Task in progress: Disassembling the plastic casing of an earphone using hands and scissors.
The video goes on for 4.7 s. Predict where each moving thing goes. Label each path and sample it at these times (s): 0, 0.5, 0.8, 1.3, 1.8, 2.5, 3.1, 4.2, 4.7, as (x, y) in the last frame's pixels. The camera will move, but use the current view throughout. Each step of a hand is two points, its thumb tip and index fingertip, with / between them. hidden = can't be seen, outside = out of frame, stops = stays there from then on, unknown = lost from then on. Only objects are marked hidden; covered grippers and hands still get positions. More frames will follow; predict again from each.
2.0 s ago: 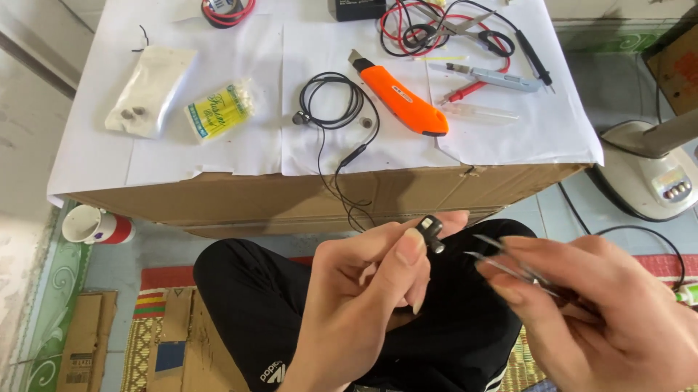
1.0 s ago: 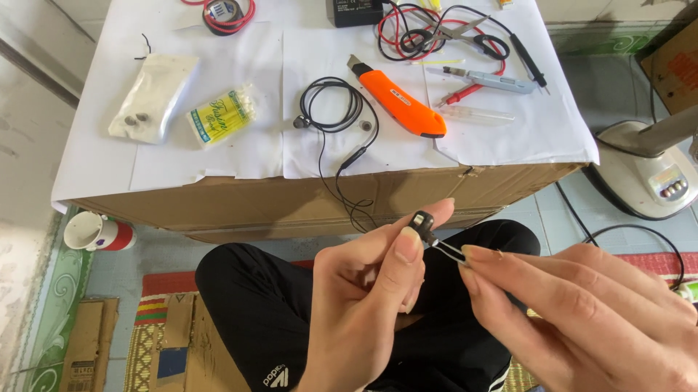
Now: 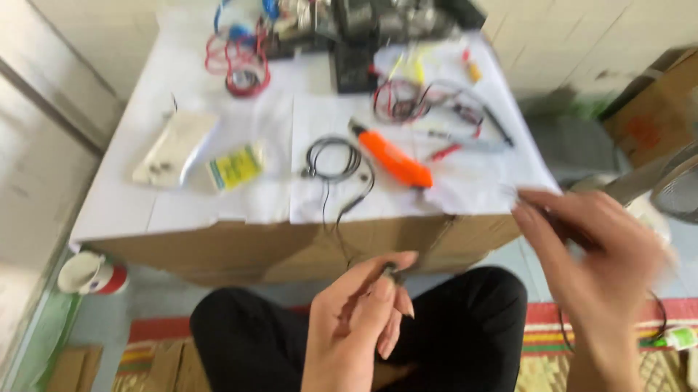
black wired earphone: (390, 272) (357, 256) (361, 258) (336, 192) (393, 133) (386, 174) (431, 202) (467, 276) (474, 297)
metal tweezers: (545, 216) (460, 56) (432, 74) (390, 103) stops
black-handled scissors: (438, 103) (438, 103) (432, 111) (464, 86) (469, 115) (473, 139) (524, 163) (554, 264) (565, 297)
left hand: (388, 285)/(410, 257) (349, 264)/(380, 255) (357, 264)/(383, 261) (317, 191)/(348, 211) (430, 116)/(417, 143) (455, 202)/(453, 174) (489, 234)/(478, 180) (443, 257)/(439, 287) (459, 281)/(441, 296)
right hand: (518, 216)/(527, 195) (440, 57)/(433, 45) (423, 111)/(446, 114) (482, 96)/(485, 92) (481, 139)/(479, 136) (484, 159)/(495, 154) (495, 206)/(485, 199) (487, 289)/(510, 254) (490, 310)/(514, 279)

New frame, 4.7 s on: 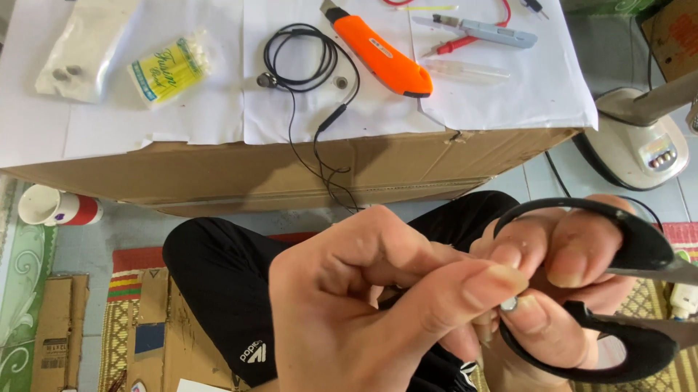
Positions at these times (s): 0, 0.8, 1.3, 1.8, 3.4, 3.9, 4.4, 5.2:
black wired earphone: (506, 299) (513, 324) (520, 357) hidden (528, 363) (523, 374) (556, 336) (557, 319)
black-handled scissors: (649, 294) (648, 317) (679, 320) outside outside (667, 291) (674, 275) outside
left hand: (488, 286)/(451, 306) (500, 306)/(445, 327) (494, 333)/(452, 341) (503, 364)/(463, 357) (505, 383)/(488, 358) (507, 375)/(497, 361) (535, 370)/(492, 361) outside/(515, 335)
right hand: (523, 307)/(574, 267) (522, 334)/(589, 285) (524, 365)/(593, 337) (664, 371)/(618, 371) outside/(666, 358) outside (548, 329)/(590, 303) (603, 319)/(564, 274)

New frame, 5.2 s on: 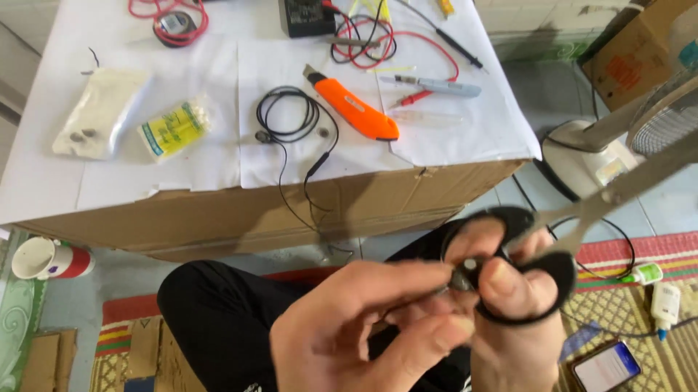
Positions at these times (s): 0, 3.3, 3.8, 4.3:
black wired earphone: (465, 274) (387, 265) (391, 267) (379, 271)
black-handled scissors: (556, 234) hidden hidden (583, 335)
left hand: (455, 334)/(433, 282) (390, 284)/(380, 253) (394, 289)/(385, 263) (373, 291)/(377, 259)

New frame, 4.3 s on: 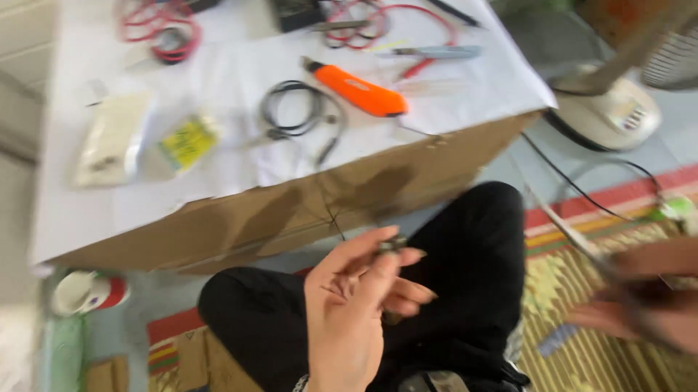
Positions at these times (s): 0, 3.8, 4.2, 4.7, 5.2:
black wired earphone: (392, 244) (387, 269) (383, 269) (340, 286) (335, 271)
black-handled scissors: (605, 272) hidden hidden (583, 277) (535, 280)
left hand: (389, 264)/(388, 233) (391, 272)/(403, 274) (386, 271)/(395, 269) (338, 299)/(364, 297) (328, 275)/(356, 295)

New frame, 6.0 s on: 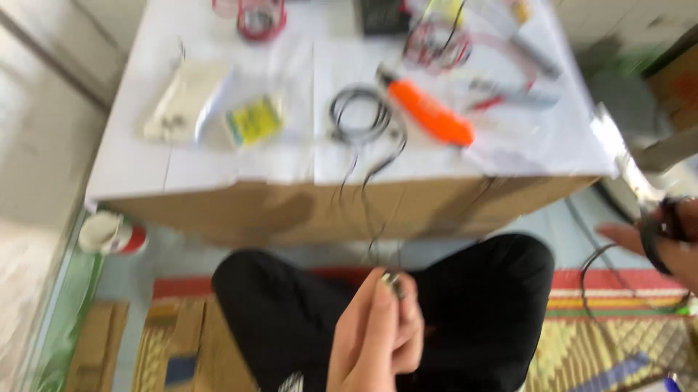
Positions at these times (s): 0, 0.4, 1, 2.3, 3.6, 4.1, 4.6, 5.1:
black wired earphone: (393, 285) (399, 269) (402, 301) (432, 265) (437, 236) (394, 223) (360, 226) (389, 254)
black-handled scissors: (646, 196) (601, 104) (393, 234) (506, 227) (506, 238) (576, 36) (365, 47) (330, 43)
left hand: (389, 290)/(414, 314) (392, 276)/(414, 297) (401, 296)/(376, 243) (427, 275)/(446, 273) (422, 240)/(455, 260) (388, 231)/(417, 216) (357, 234)/(371, 219) (382, 255)/(392, 242)
right hand: (624, 236)/(622, 242) (568, 133)/(583, 134) (404, 287)/(414, 272) (493, 278)/(499, 252) (497, 288)/(501, 264) (603, 68)/(627, 48) (384, 58)/(383, 38) outside

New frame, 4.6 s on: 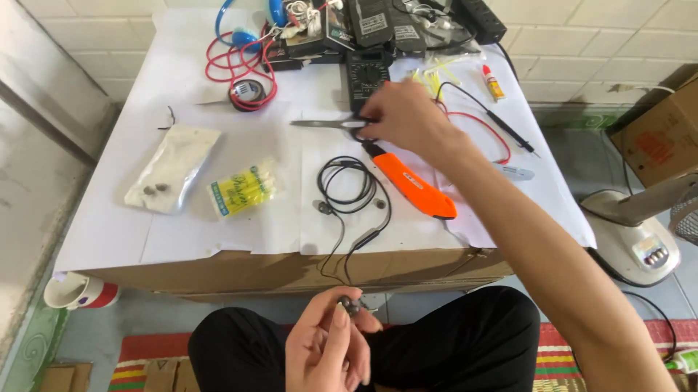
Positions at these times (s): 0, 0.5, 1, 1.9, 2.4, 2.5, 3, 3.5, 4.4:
black wired earphone: (348, 305) (376, 322) (340, 307) (361, 300) (369, 297) (384, 304) (432, 327) (439, 348) outside
metal tweezers: (417, 117) (417, 117) (417, 117) (410, 123) (429, 108) (446, 144) (542, 344) outside outside
black-handled scissors: (349, 124) (317, 121) stops
gray pen-shaped tool: (513, 172) (513, 172) (510, 164) (491, 155) (480, 150) stops
left hand: (345, 315)/(358, 295) (369, 325)/(378, 309) (334, 312)/(351, 297) (353, 308)/(366, 305) (357, 315)/(367, 326) (369, 322)/(378, 333) (417, 340)/(418, 351) (425, 357)/(421, 354) outside/(471, 375)
right hand: (367, 134)/(366, 116) (448, 43)/(438, 23) (520, 177)/(512, 156) (415, 122)/(418, 116) (443, 129)/(433, 111) (483, 198)/(468, 186) (548, 354)/(546, 319) outside/(529, 360) outside/(516, 388)

